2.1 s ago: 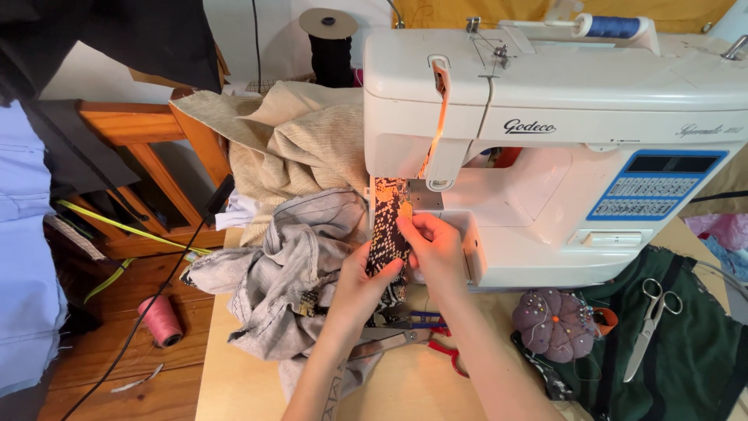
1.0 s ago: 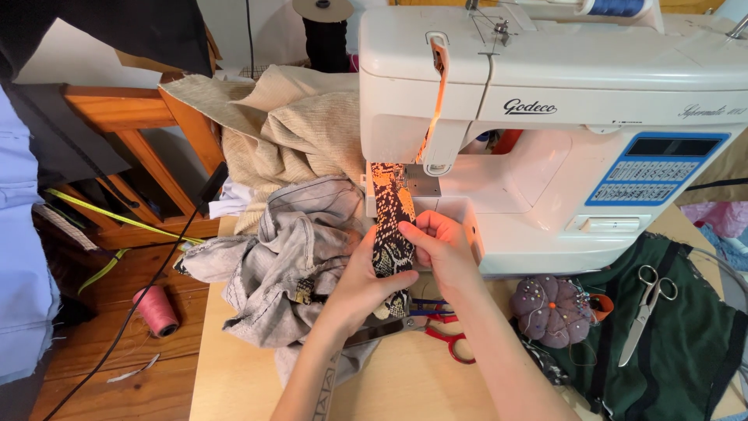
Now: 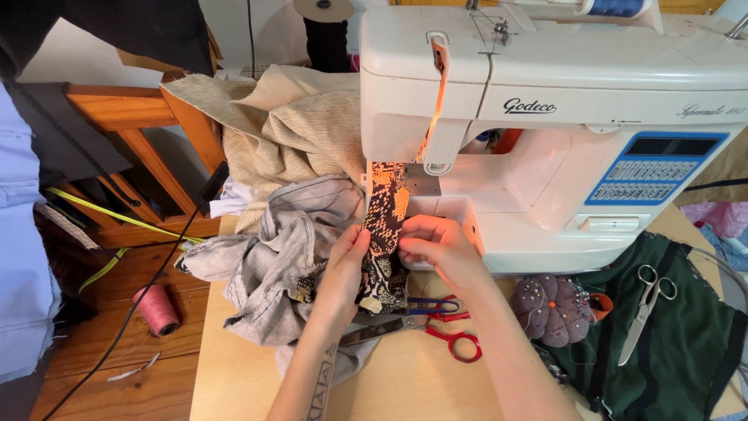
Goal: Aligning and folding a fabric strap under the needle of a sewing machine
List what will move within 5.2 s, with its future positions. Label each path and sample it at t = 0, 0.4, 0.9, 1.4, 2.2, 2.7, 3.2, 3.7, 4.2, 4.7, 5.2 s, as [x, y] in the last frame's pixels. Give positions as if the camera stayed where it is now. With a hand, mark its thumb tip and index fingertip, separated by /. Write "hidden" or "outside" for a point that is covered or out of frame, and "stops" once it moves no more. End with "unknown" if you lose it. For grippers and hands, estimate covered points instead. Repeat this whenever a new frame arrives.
left hand: [367, 225]/[366, 221] [374, 225]/[366, 225] [383, 226]/[385, 253] [387, 229]/[393, 230] [399, 223]/[399, 220] [402, 229]/[400, 227] [416, 236]/[404, 230] [381, 210]/[385, 224] [385, 189]/[385, 189] [391, 198]/[390, 186] [402, 202]/[390, 173]
right hand: [398, 244]/[392, 234] [394, 240]/[394, 235] [397, 239]/[389, 234] [402, 251]/[399, 247] [393, 252]/[401, 246] [406, 234]/[406, 237] [393, 223]/[402, 230] [392, 222]/[397, 235] [393, 223]/[404, 239] [399, 219]/[403, 234] [392, 223]/[401, 240]

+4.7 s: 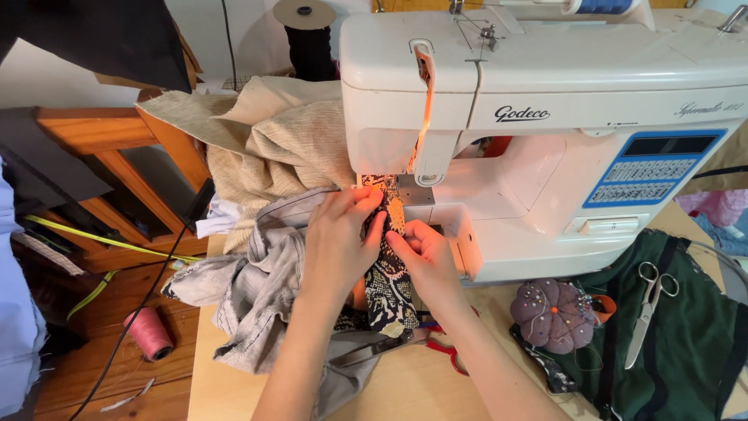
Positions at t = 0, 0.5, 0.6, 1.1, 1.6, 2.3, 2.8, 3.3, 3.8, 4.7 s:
left hand: [383, 214]/[381, 201] [394, 217]/[381, 187] [397, 217]/[378, 188] [395, 224]/[379, 192] [385, 212]/[377, 192] [399, 232]/[376, 190] [401, 234]/[384, 191] [407, 237]/[390, 187] [406, 233]/[388, 182] [419, 255]/[380, 181]
right hand: [393, 233]/[398, 249] [386, 238]/[396, 255] [387, 234]/[397, 256] [383, 236]/[393, 252] [388, 234]/[394, 248] [506, 198]/[503, 195] outside outside outside [397, 224]/[397, 236]

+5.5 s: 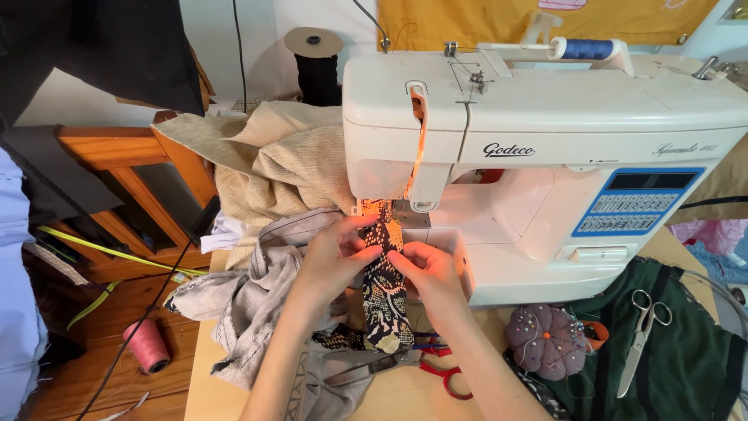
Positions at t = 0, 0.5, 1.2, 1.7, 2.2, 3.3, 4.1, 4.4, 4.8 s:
left hand: [379, 248]/[374, 222] [375, 237]/[376, 217] [370, 232]/[373, 216] [389, 236]/[375, 209] [394, 242]/[383, 207] [398, 245]/[383, 203] [401, 254]/[384, 203] [400, 252]/[387, 216] [403, 252]/[391, 214]
right hand: [382, 250]/[390, 264] [383, 251]/[388, 263] [381, 252]/[387, 264] [388, 260]/[394, 267] [619, 188]/[619, 182] [743, 104]/[736, 96] [745, 108]/[738, 117] [735, 145]/[732, 135] [480, 244]/[475, 248]

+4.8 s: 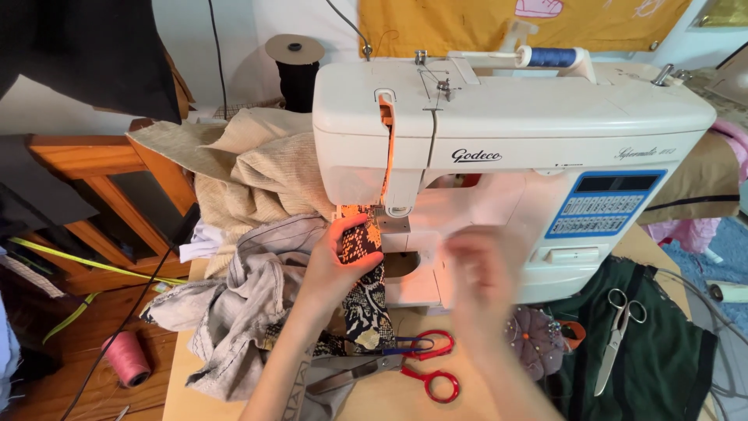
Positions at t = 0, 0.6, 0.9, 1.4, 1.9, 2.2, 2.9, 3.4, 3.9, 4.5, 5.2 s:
left hand: [381, 258]/[369, 220] [375, 253]/[355, 213] [379, 257]/[361, 215] [381, 258]/[361, 215] [381, 258]/[360, 215] [381, 257]/[357, 220] [375, 298]/[340, 243] [372, 310]/[339, 279] [371, 331]/[369, 326] [367, 337]/[340, 301] [371, 315]/[353, 306]
right hand: [452, 248]/[447, 252] [425, 213]/[411, 215] [418, 164]/[410, 165] [403, 167]/[398, 166] [407, 179]/[404, 174] [403, 180]/[402, 174] [359, 274]/[378, 262] [364, 283]/[378, 299] [386, 278]/[382, 277] [402, 265]/[399, 269] [357, 299]/[377, 301]

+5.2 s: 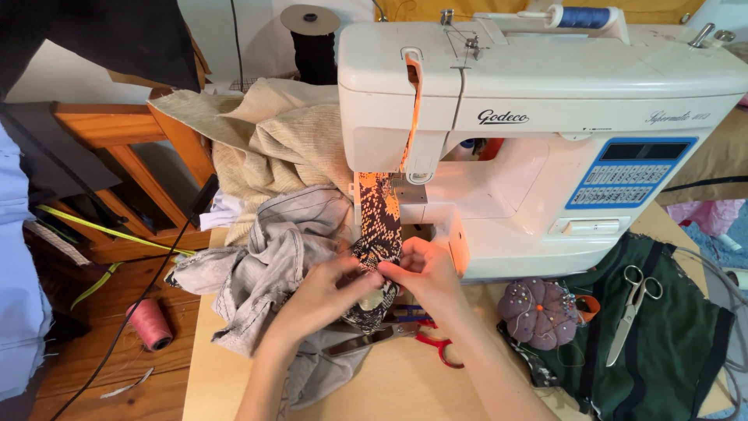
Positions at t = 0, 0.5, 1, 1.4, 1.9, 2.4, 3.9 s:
left hand: [393, 275]/[372, 270] [385, 279]/[365, 284] [369, 247]/[369, 256] [365, 247]/[377, 248] [360, 247]/[375, 253] [397, 263]/[391, 257] [363, 243]/[370, 255]
right hand: [376, 264]/[396, 266] [383, 261]/[389, 271] [387, 254]/[393, 258] [410, 245]/[396, 239] [391, 264]/[400, 243] [387, 266]/[408, 257] [383, 256]/[399, 235]

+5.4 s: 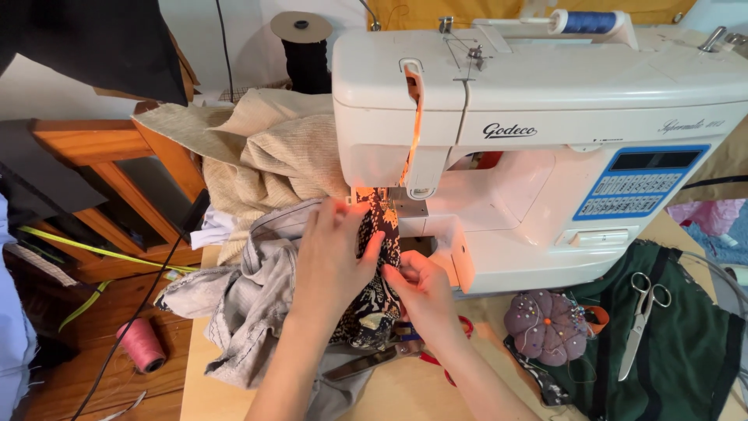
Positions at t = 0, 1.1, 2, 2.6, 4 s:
left hand: [378, 235]/[365, 211] [363, 223]/[366, 198] [371, 234]/[371, 211] [371, 236]/[365, 191] [374, 236]/[363, 196]
right hand: [387, 268]/[394, 282] [374, 247]/[385, 257] [378, 239]/[385, 246] [378, 226]/[381, 238] [385, 222]/[385, 232]

